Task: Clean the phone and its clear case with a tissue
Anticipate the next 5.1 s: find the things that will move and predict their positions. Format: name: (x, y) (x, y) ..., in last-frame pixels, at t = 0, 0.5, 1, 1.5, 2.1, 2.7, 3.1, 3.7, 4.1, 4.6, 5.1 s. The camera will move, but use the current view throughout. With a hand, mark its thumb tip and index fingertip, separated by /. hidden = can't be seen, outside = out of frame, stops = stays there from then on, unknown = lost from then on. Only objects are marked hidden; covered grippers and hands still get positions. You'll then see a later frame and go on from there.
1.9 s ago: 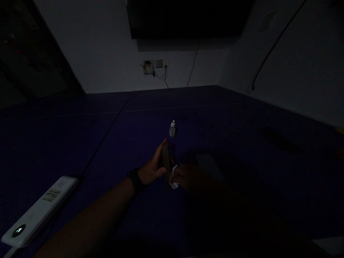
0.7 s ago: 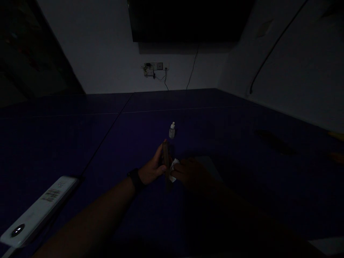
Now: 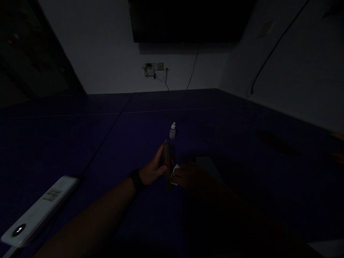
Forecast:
clear phone case with patterned back: (167, 166) (168, 165) (168, 166) (168, 166) (168, 166) (168, 166) (169, 167) (168, 171) (168, 174) stops
white tissue: (175, 175) (175, 174) (175, 170) (176, 163) (176, 168) (176, 169) (176, 167) (177, 164) (177, 167) (179, 162) (178, 165)
left hand: (168, 168)/(166, 141) (168, 167)/(166, 142) (168, 166)/(166, 142) (168, 167)/(167, 142) (168, 165)/(167, 142) (168, 166)/(168, 143) (168, 165)/(169, 143) (170, 167)/(173, 147) (172, 166)/(175, 151) (172, 166)/(176, 153) (171, 167)/(177, 156)
right hand: (176, 180)/(173, 182) (177, 177)/(174, 179) (177, 177)/(172, 176) (179, 168)/(171, 166) (177, 173)/(172, 172) (178, 173)/(172, 172) (177, 172)/(172, 171) (179, 169)/(172, 167) (177, 173)/(171, 171) (180, 168)/(174, 167) (180, 170)/(174, 168)

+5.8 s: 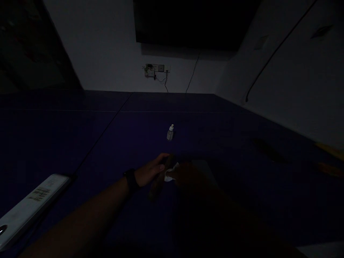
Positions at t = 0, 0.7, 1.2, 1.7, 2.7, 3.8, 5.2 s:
clear phone case with patterned back: (162, 178) (165, 163) (166, 169) (166, 170) (166, 172) stops
white tissue: (171, 173) (174, 172) (174, 174) (173, 177) (170, 182) (175, 196) hidden
left hand: (166, 165)/(172, 158) (169, 181)/(167, 147) (170, 189)/(172, 155) (169, 191)/(172, 156) (169, 196)/(174, 159) stops
right hand: (171, 180)/(165, 177) (174, 178)/(169, 173) (175, 180)/(172, 181) (174, 179)/(171, 180) (172, 182)/(168, 184) (169, 189)/(168, 193) (168, 184)/(164, 179)

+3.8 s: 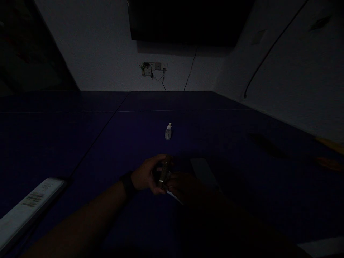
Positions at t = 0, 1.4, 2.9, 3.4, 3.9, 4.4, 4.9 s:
white tissue: (174, 196) hidden hidden hidden hidden (175, 172) (175, 168)
left hand: (167, 197)/(170, 160) (168, 197)/(172, 160) (168, 202)/(173, 160) (169, 199)/(173, 158) (171, 192)/(170, 154) (167, 168)/(160, 154) (168, 173)/(164, 156)
right hand: (168, 189)/(167, 193) (167, 184)/(162, 179) (170, 178)/(163, 177) unknown

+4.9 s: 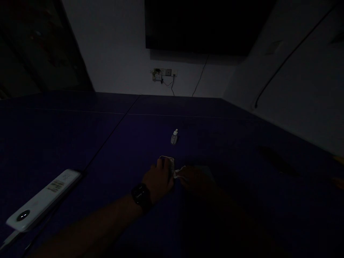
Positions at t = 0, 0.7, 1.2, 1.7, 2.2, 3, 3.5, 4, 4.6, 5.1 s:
white tissue: (178, 173) (175, 178) (172, 178) (164, 184) (165, 180) (165, 187) (163, 193) (170, 190) (162, 191) (172, 189)
left hand: (172, 176)/(169, 160) (177, 213)/(172, 162) (167, 205)/(166, 161) (169, 204)/(166, 160) (167, 205)/(164, 158) (167, 206)/(165, 159) (167, 205)/(165, 159) (167, 207)/(165, 159) (167, 206)/(165, 159) (164, 205)/(166, 159)
right hand: (180, 178)/(175, 177) (181, 188)/(173, 183) (177, 185)/(170, 184) (171, 185)/(164, 184) (168, 184)/(163, 183) (168, 192)/(165, 189) (166, 199)/(165, 196) (169, 192)/(172, 192) (167, 198)/(165, 196) (176, 195)/(171, 193)

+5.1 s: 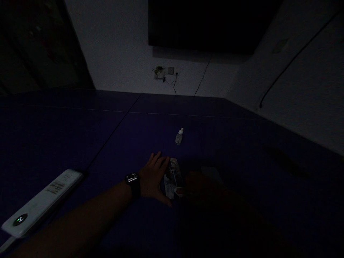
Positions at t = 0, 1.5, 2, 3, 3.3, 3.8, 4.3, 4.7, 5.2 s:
white tissue: (178, 192) (177, 185) (182, 193) (179, 185) (178, 183) (180, 183) (179, 188) (178, 186) (179, 176)
left hand: (170, 209)/(171, 159) (169, 202)/(170, 155) unknown
right hand: (183, 198)/(177, 196) (192, 194)/(176, 188) (192, 195)/(179, 195) unknown

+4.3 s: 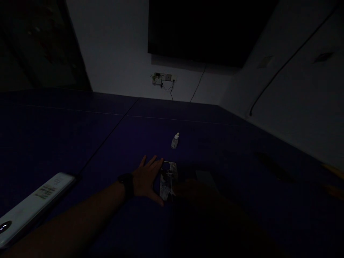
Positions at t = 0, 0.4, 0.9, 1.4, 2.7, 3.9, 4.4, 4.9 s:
white tissue: (174, 191) (173, 190) (174, 179) (174, 186) (173, 171) (173, 169) (174, 173) (170, 173)
right hand: (183, 198)/(170, 193) (185, 194)/(171, 190) (183, 188)/(172, 187) (182, 188)/(172, 188) (182, 178)/(171, 177) stops

